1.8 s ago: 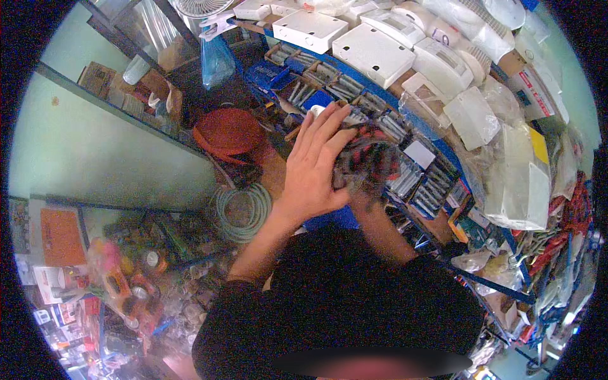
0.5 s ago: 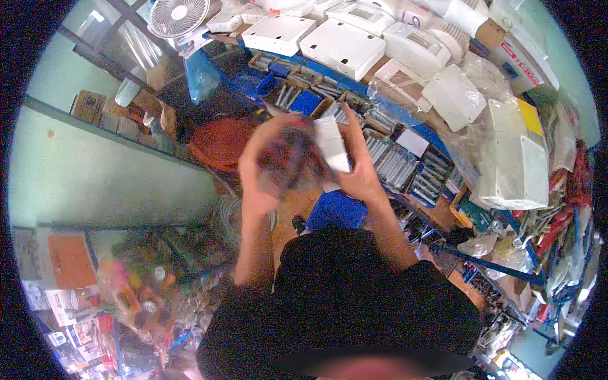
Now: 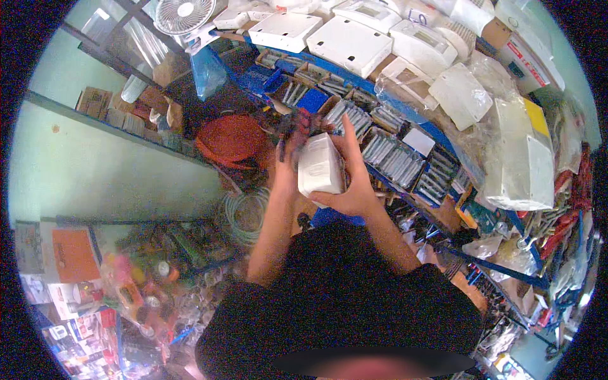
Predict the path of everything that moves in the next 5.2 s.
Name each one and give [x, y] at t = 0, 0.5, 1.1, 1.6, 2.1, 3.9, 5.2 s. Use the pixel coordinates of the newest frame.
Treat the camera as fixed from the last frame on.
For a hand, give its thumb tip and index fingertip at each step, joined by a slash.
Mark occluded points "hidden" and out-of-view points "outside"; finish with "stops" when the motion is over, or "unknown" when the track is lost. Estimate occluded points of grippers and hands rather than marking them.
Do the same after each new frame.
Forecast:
dark red and grey plaid cloth: [297, 131] [336, 176] [319, 163] [285, 156] [281, 143] [284, 174] [348, 173]
small square white junction box: [320, 166] [352, 137] [349, 134] [322, 157] [337, 146] [403, 164] [413, 166]
left hand: [304, 139]/[316, 125] [338, 169]/[334, 135] [307, 156]/[322, 146] [274, 153]/[294, 143] [267, 141]/[266, 134] [274, 178]/[286, 169] [334, 168]/[329, 149]
right hand: [313, 193]/[349, 118] [353, 156]/[355, 116] [346, 152]/[383, 123] [308, 191]/[351, 136] [358, 140]/[337, 131] [399, 174]/[415, 143] [372, 164]/[359, 153]

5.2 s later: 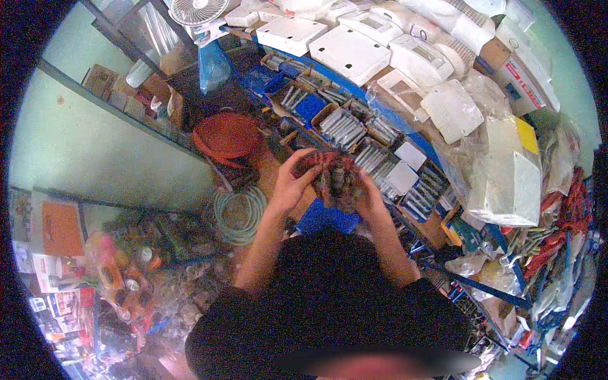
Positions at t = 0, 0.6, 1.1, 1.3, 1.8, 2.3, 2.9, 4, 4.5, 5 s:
dark red and grey plaid cloth: [334, 177] [336, 167] [320, 178] [305, 163] [330, 185] [324, 193] [325, 197] [370, 196] stops
white rectangular box with four slots: [291, 34] [291, 34] [291, 34] [291, 34] [291, 34] [291, 34] [291, 34] [286, 34] [283, 35] [273, 38]
left hand: [321, 170]/[318, 152] [322, 180]/[318, 161] [296, 172]/[292, 155] [300, 167]/[294, 143] [289, 168]/[305, 163] [289, 168]/[286, 143] [302, 190]/[306, 179] [274, 37]/[275, 44] [265, 43]/[270, 44] [253, 51]/[262, 47]
right hand: [359, 170]/[348, 159] [347, 171]/[354, 160] [349, 176]/[346, 163] [341, 177]/[334, 168] [349, 170]/[341, 164] [351, 175]/[345, 165] [375, 172]/[353, 168] [386, 192]/[375, 183] [365, 182]/[360, 171] [363, 184]/[358, 174]

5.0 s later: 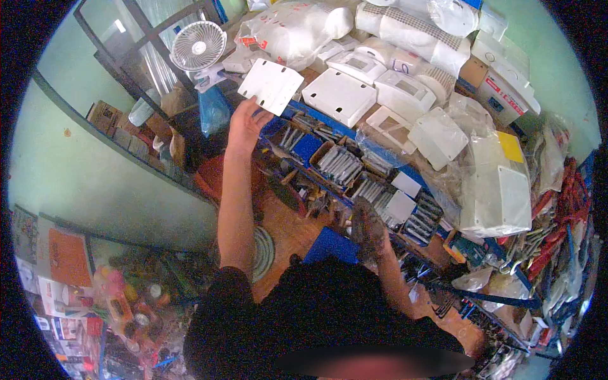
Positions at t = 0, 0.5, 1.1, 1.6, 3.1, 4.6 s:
dark red and grey plaid cloth: [368, 230] [345, 239] [331, 225] [339, 193] [315, 194] [321, 205]
white rectangular box with four slots: [271, 85] [343, 187] [346, 184] [331, 191] [333, 212] [353, 234]
left hand: [252, 98]/[260, 93] [315, 192]/[323, 178] [325, 237]/[318, 201] [349, 229]/[357, 207] [327, 209]/[332, 190] [330, 202]/[325, 191]
right hand: [363, 218]/[358, 208] [345, 235]/[369, 162] [376, 194]/[360, 177] [371, 199]/[349, 186] [356, 204]/[334, 195] [370, 240]/[354, 227]

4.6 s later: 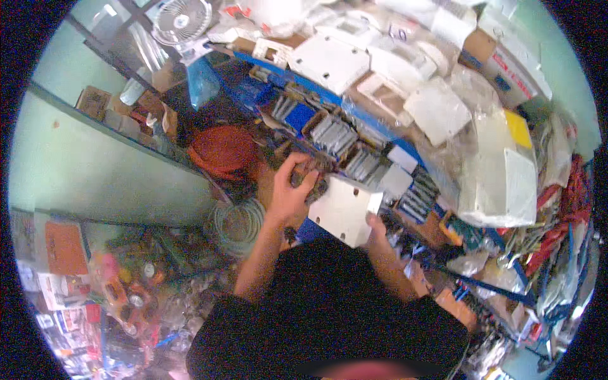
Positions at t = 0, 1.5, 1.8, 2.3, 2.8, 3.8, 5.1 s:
dark red and grey plaid cloth: [309, 179] [345, 187] [358, 189] [324, 172] [308, 165] [356, 185] [358, 188]
white rectangular box with four slots: [345, 209] [379, 168] [363, 164] [336, 195] [339, 193] [380, 167] [380, 167]
left hand: [319, 176]/[314, 164] [353, 192]/[344, 174] [370, 200]/[361, 175] [324, 158]/[330, 143] [312, 165]/[311, 151] [357, 182]/[354, 168] [341, 187]/[335, 173]
right hand: [362, 217]/[346, 201] [394, 171]/[377, 159] [372, 171]/[365, 160] [335, 199]/[343, 165] [353, 188]/[340, 177] [393, 214]/[388, 210] [369, 196]/[376, 171]

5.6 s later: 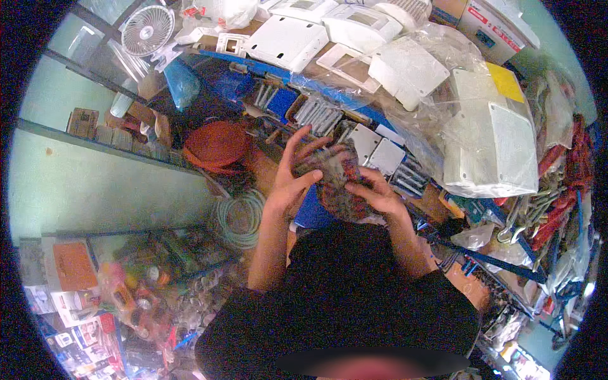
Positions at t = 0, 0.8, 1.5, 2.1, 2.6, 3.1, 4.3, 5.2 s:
dark red and grey plaid cloth: [337, 176] [319, 185] [327, 165] [359, 187] [336, 178] [303, 176] [329, 174] [318, 178]
small white switch faceplate: [231, 44] [231, 44] [231, 44] [229, 43] [222, 67] [292, 155] [353, 154] [329, 159]
left hand: [320, 171]/[309, 133] [296, 177]/[297, 161] [313, 148]/[314, 127] [230, 45]/[226, 42] [210, 61]/[208, 54] [282, 147]/[281, 136] [320, 184]/[321, 155] [322, 187]/[318, 163]
right hand: [343, 190]/[339, 176] [358, 182]/[332, 174] [352, 141]/[320, 141] [367, 160]/[348, 164] [328, 171]/[330, 144] [283, 174]/[292, 134] [363, 144]/[314, 135] [344, 130]/[320, 135]

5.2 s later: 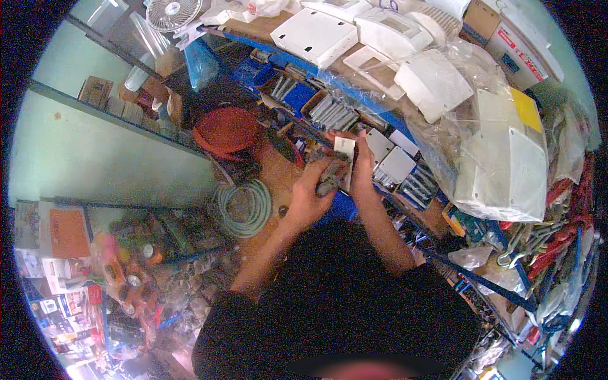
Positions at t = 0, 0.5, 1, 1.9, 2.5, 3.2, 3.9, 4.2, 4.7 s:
dark red and grey plaid cloth: [331, 177] [332, 156] [349, 186] [298, 175] [327, 176] [330, 197] [319, 191] [330, 209] [314, 204]
small white switch faceplate: [344, 160] [343, 172] [339, 153] [345, 161] [349, 157] [355, 160] [373, 177] [400, 170] [376, 149]
left hand: [333, 186]/[333, 162] [334, 172]/[331, 144] [341, 187]/[346, 163] [299, 179]/[304, 162] [320, 180]/[327, 155] [325, 195]/[332, 174] [324, 198]/[324, 183] [330, 213]/[332, 200] [318, 208]/[318, 197]
right hand: [363, 133]/[339, 135] [351, 136]/[331, 133] [357, 129]/[333, 124] [366, 130]/[342, 124] [377, 121]/[343, 112] [386, 124]/[349, 114] [384, 159]/[376, 155] [405, 162]/[410, 162] [386, 133]/[392, 135]

